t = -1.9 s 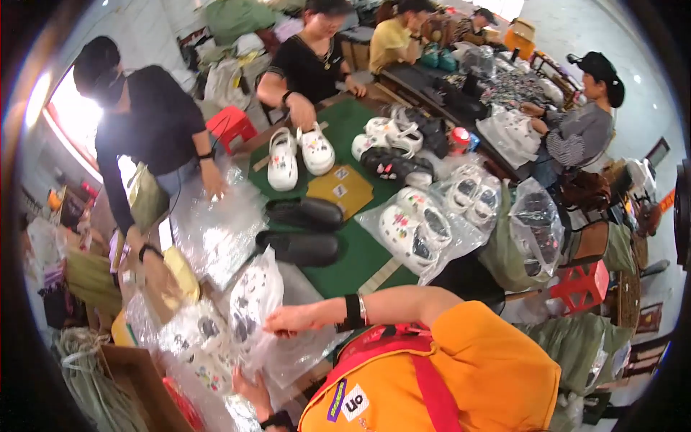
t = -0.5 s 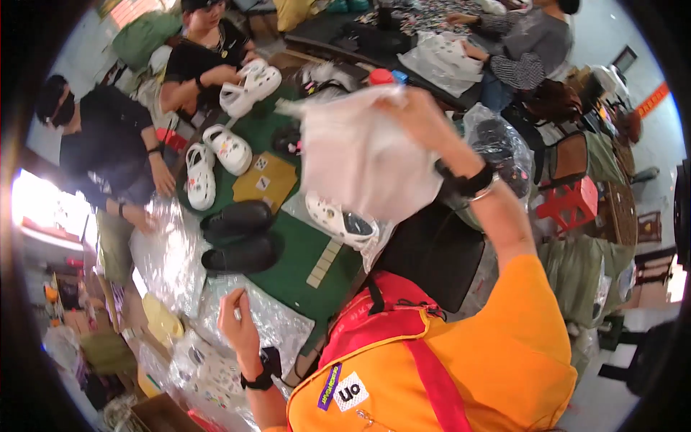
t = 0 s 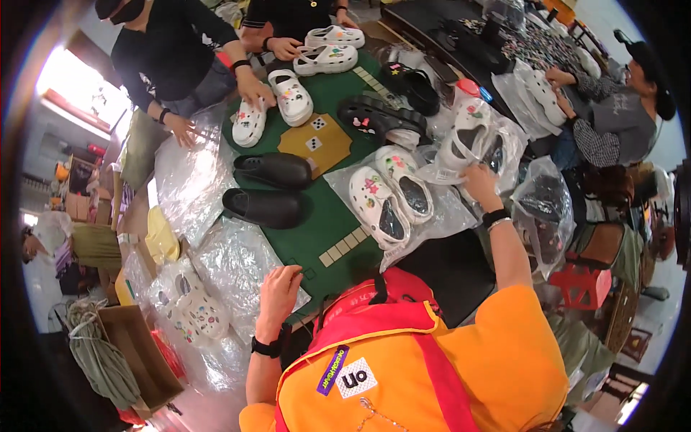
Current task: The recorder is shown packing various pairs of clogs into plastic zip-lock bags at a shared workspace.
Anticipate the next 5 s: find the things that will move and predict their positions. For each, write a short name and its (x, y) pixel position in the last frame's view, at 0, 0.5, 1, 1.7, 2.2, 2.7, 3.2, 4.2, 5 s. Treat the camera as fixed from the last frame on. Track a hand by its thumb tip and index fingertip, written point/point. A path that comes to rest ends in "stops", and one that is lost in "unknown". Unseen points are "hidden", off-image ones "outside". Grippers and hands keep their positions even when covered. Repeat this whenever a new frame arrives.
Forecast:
bagged pair of white clogs: (478, 140) (447, 154) stops
teal clog with rainbow charm: hidden hidden (372, 81) (383, 89) (382, 85) (346, 60) (311, 115) (294, 236) (241, 296)
teal clog with pink charms: hidden hidden (346, 57) (346, 57) (346, 57) (337, 96) (267, 201) (227, 274) (227, 274)
left hand: (300, 277)/(297, 270) (313, 279)/(309, 267) (312, 279)/(307, 270) (308, 291)/(302, 285) (312, 282)/(306, 278) (310, 287)/(304, 283) (219, 243)/(232, 236) (254, 312)/(250, 303) (205, 316)/(222, 298)
right hand: (468, 181)/(464, 175) (389, 148)/(389, 143) (382, 108)/(379, 105) (395, 80)/(422, 66) (392, 84)/(407, 63) (369, 28)/(379, 21) (325, 28)/(306, 34) (268, 203)/(270, 192) (284, 297)/(281, 285)

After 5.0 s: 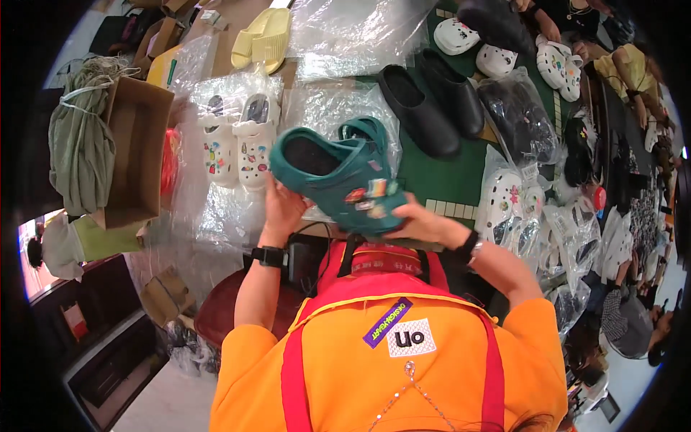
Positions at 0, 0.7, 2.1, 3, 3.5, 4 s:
teal clog with rainbow charm: (340, 180) (319, 176) (310, 189) (343, 196) (347, 186) (255, 182)
teal clog with pink charms: (365, 135) (361, 174) (348, 150) (305, 170) (309, 162) hidden
clear plastic zip-lock bag: (329, 113) (329, 113) (361, 104) (389, 171) (392, 167) (369, 159)
left hand: (274, 171)/(308, 162) (332, 195)/(324, 169) (325, 176)/(320, 172) (303, 196)/(308, 184) (312, 188)/(312, 177) (243, 204)/(230, 189)
right hand: (394, 221)/(387, 200) (379, 149)/(384, 135) (394, 200)/(398, 194) (457, 206)/(460, 187) (440, 202)/(438, 176) (441, 111)/(427, 109)

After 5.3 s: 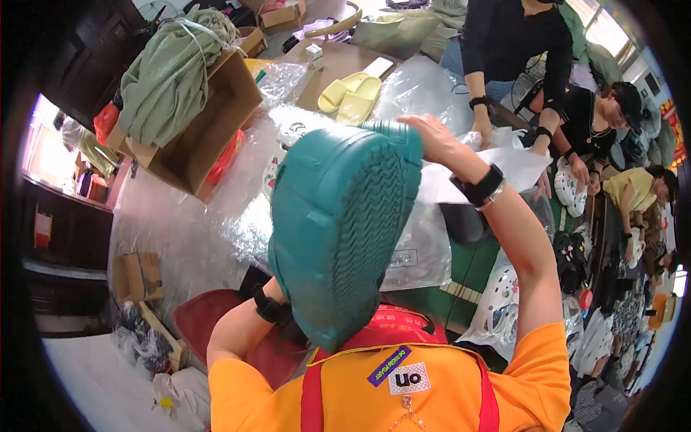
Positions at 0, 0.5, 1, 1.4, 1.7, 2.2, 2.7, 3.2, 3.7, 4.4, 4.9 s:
teal clog with rainbow charm: (335, 232) (374, 231) (379, 235) (378, 226) (384, 223) (395, 202) (409, 193) (406, 204) (410, 223) (407, 234) (392, 237)
teal clog with pink charms: (399, 151) (358, 196) (326, 230) (344, 212) (347, 199) (353, 193) (360, 186) (366, 179) (376, 219) (387, 202) (394, 220)
clear plastic zip-lock bag: (475, 175) (463, 213) (418, 202) (375, 189) (372, 192) (395, 184) (410, 198) (393, 212) (393, 232) (394, 227) (401, 232)
left hand: (307, 239)/(324, 224) (344, 220)/(351, 207) (358, 228)/(359, 221) (350, 229)/(341, 217) (339, 226)/(338, 216) (342, 209)/(356, 202) (382, 196)/(386, 189) (371, 209)/(367, 195) (398, 237)/(393, 231) (358, 286)/(369, 270) (317, 256)/(323, 246)
right hand: (403, 142)/(401, 133) (430, 184)/(407, 160) (373, 240)/(345, 229) (381, 249)/(357, 244) (415, 223)/(408, 215) (432, 235)/(436, 213) (415, 265)/(408, 254) (441, 295)/(439, 281) (432, 303)/(436, 299) (425, 292)/(425, 294) (463, 236)/(456, 243)

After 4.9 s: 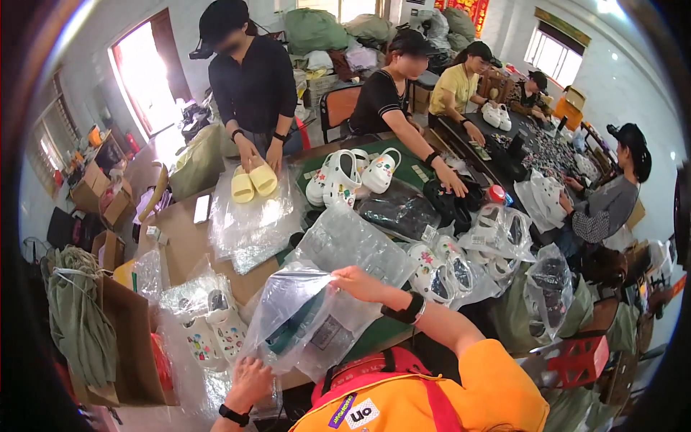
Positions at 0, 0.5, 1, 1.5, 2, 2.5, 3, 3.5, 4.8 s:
teal clog with rainbow charm: (300, 322) (355, 326) (374, 304) (362, 314) (379, 309) (397, 303) (474, 242) (477, 250) (476, 244)
teal clog with pink charms: (293, 309) (311, 319) (333, 303) hidden hidden hidden (443, 251) (454, 263) (460, 256)
clear plastic zip-lock bag: (297, 315) (333, 315) (354, 302) (344, 302) (346, 320) (392, 300) (464, 255) (468, 258) (474, 250)
clear plastic zip-lock bag: (351, 254) (351, 254) (351, 254) (351, 254) (351, 254) (351, 254) (351, 254) (351, 253) (283, 314)
left hand: (270, 377)/(266, 368) (258, 316)/(263, 308) (289, 292)/(297, 277) (357, 297)/(357, 270) (362, 297)/(364, 294) (365, 260)/(371, 265) (468, 265)/(438, 253) (383, 298)/(376, 276) (319, 327)/(315, 326)
right hand: (331, 280)/(336, 287) (411, 268)/(404, 269) (422, 265)/(412, 269) (389, 276)/(388, 292) (366, 322)/(361, 286) (446, 255)/(443, 250) (510, 267)/(504, 260) (501, 277)/(499, 267) (340, 292)/(344, 274)

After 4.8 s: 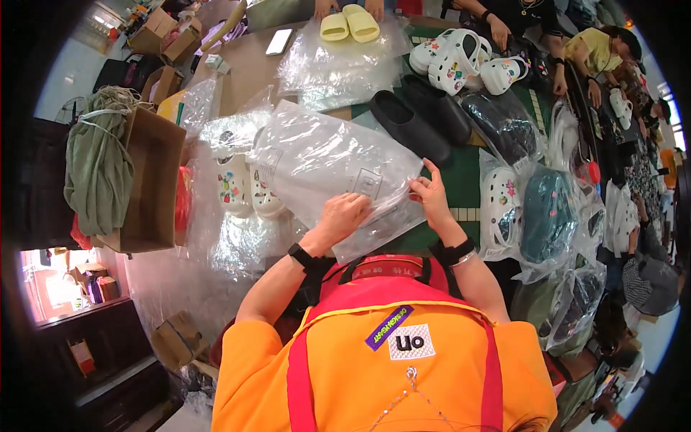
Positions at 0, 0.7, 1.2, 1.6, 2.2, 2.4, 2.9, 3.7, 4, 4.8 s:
clear plastic zip-lock bag: (335, 178) (359, 179) stops
white clog with charms: (503, 73) (503, 73) (503, 73) (503, 73) (499, 74) (499, 77) (493, 90) (503, 92) (454, 135) (417, 182)
white clog with charms: (453, 60) (453, 60) (453, 60) (453, 60) (453, 60) (453, 60) (456, 58) (458, 85) (445, 185) (435, 237)
left hand: (371, 209)/(367, 206) (375, 222)/(379, 213) (353, 240)/(358, 213) (369, 234)/(367, 216) (357, 233)/(355, 223) (354, 234)/(350, 224) (363, 233)/(359, 223) (374, 201)/(372, 189) (400, 173)/(397, 138) (412, 219)/(409, 206)
right hand: (411, 179)/(423, 160) (415, 236)/(414, 220) (490, 132)/(486, 128) (483, 94)/(478, 93) (497, 74)/(509, 77) (505, 72)/(516, 69) (479, 84)/(467, 62) (480, 93)/(483, 91) (453, 179)/(449, 170) (436, 219)/(430, 217)

